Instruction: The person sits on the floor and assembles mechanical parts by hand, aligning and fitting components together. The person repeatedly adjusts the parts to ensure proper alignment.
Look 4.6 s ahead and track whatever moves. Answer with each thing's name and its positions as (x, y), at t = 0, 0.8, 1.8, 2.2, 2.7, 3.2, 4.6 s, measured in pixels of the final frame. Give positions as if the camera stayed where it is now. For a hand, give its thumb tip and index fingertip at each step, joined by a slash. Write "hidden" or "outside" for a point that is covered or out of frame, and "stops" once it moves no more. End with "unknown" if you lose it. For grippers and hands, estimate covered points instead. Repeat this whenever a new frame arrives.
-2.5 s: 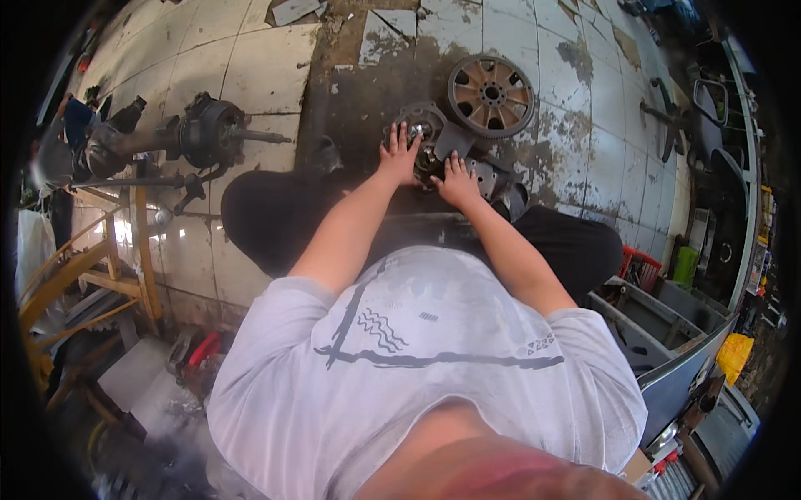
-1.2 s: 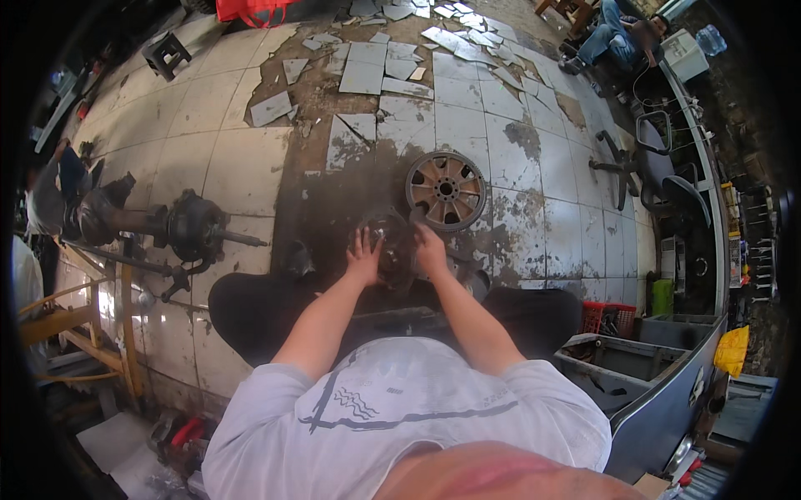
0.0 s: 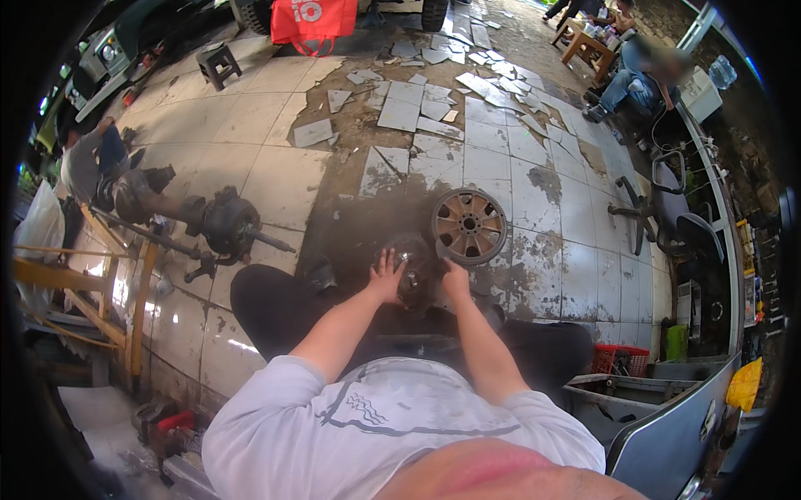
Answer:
dark sandpaper sheet: (443, 257) (436, 256) (433, 259) (445, 275) (438, 265) (448, 283) hidden
wooden wire brush: (478, 290) (478, 290) (478, 290) (478, 290) (478, 290) (478, 290) (474, 275)
right hand: (446, 272)/(441, 259) (446, 278)/(439, 261) (442, 277)/(438, 262) (447, 287)/(443, 278) (444, 274)/(441, 263) (454, 299)/(453, 292) (483, 285)/(492, 274)

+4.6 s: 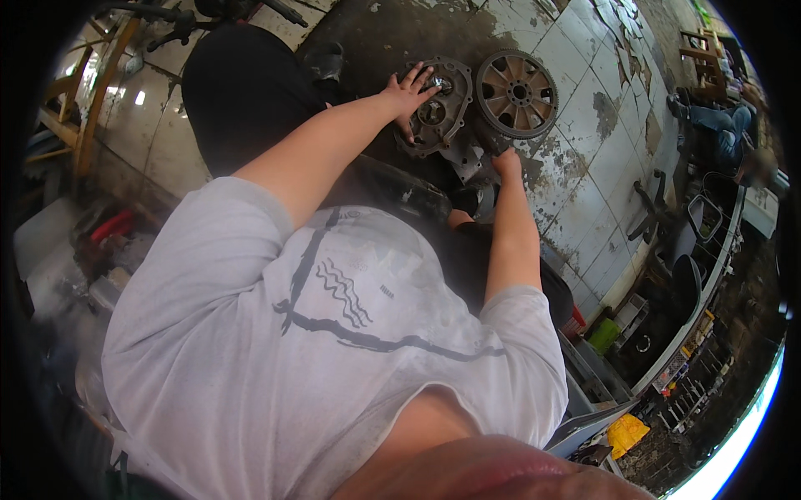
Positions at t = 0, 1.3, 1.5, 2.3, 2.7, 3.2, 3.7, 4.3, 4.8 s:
wooden wire brush: (491, 141) (472, 136) (510, 132) (505, 137) (498, 147) (478, 156) (519, 142) (518, 141) (487, 156)
right hand: (491, 156)/(505, 150) (490, 161)/(492, 134) (506, 158)/(514, 139) (488, 151)/(490, 126) (482, 156)/(479, 128) (472, 155)/(466, 127) (491, 149)/(495, 124) (489, 148)/(495, 124) (476, 150)/(475, 127)

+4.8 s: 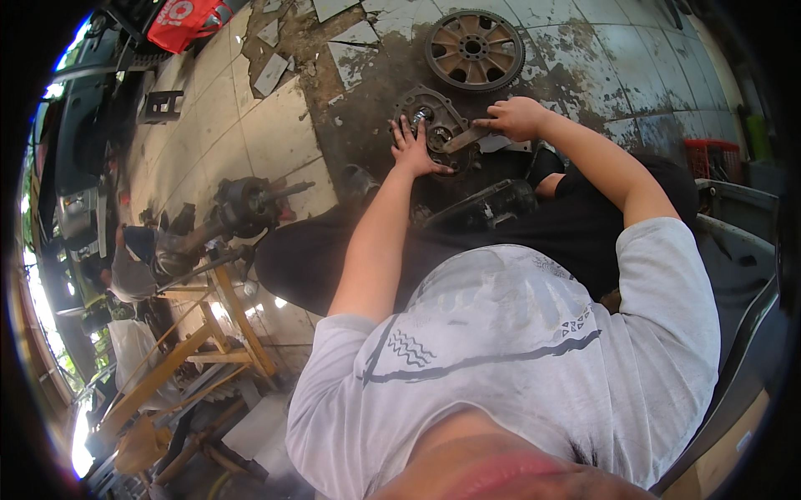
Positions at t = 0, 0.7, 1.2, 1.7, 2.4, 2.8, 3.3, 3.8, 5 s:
dark sandpaper sheet: hidden (486, 131) (486, 129) (462, 106) (460, 119) stops
wooden wire brush: (471, 136) (512, 98) (530, 107) stops
right hand: (500, 122)/(477, 109) (528, 111)/(525, 96) (493, 143)/(491, 140) (466, 116)/(468, 112) (460, 150)/(465, 120) (454, 152)/(460, 120) unknown

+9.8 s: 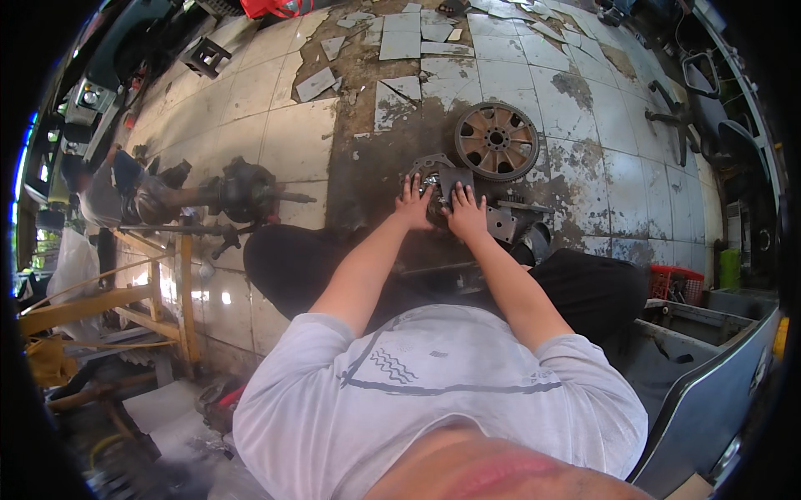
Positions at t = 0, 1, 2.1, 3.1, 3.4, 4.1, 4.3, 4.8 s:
dark sandpaper sheet: (456, 182) (459, 191) (460, 186) (488, 189) (475, 202) (462, 203) stops
right hand: (444, 211)/(456, 189) (447, 218)/(457, 198) (446, 215)/(458, 193) (484, 195)/(487, 193) (474, 201)/(474, 199) (460, 200)/(461, 208) (457, 199)/(458, 202) (450, 208)/(458, 203)

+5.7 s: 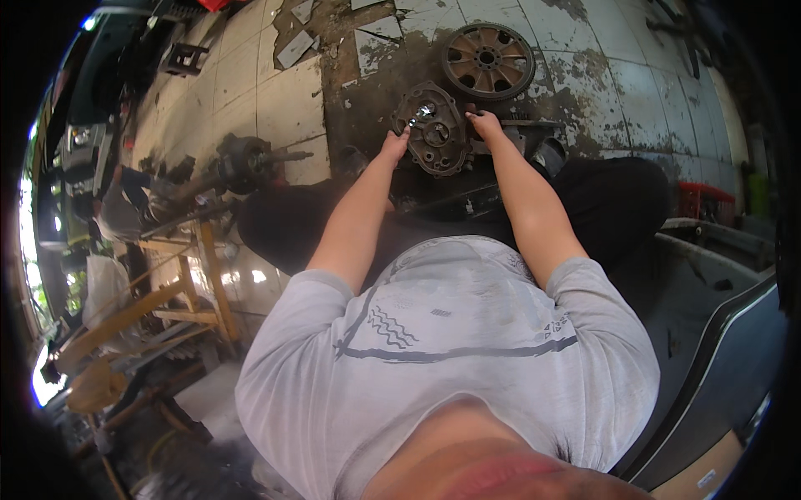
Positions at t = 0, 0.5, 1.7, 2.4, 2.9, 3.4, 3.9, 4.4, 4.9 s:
dark sandpaper sheet: (471, 115) (480, 119) hidden hidden hidden (482, 98) (475, 94) (442, 131) (450, 139)
left hand: (411, 125)/(393, 130) (402, 103)/(390, 109) (416, 97)/(410, 109) (405, 135)/(402, 152) (400, 124)/(389, 126) (399, 134)/(399, 146) (405, 136)/(375, 124) (425, 159)/(398, 109) (434, 164)/(409, 109)
right hand: (463, 113)/(473, 113) (467, 120)/(475, 124) (479, 121)/(484, 121) (451, 89)/(456, 82) (486, 103)/(494, 106) (469, 99)/(474, 93) (473, 102)/(469, 91) (444, 164)/(435, 141) (448, 171)/(439, 138)

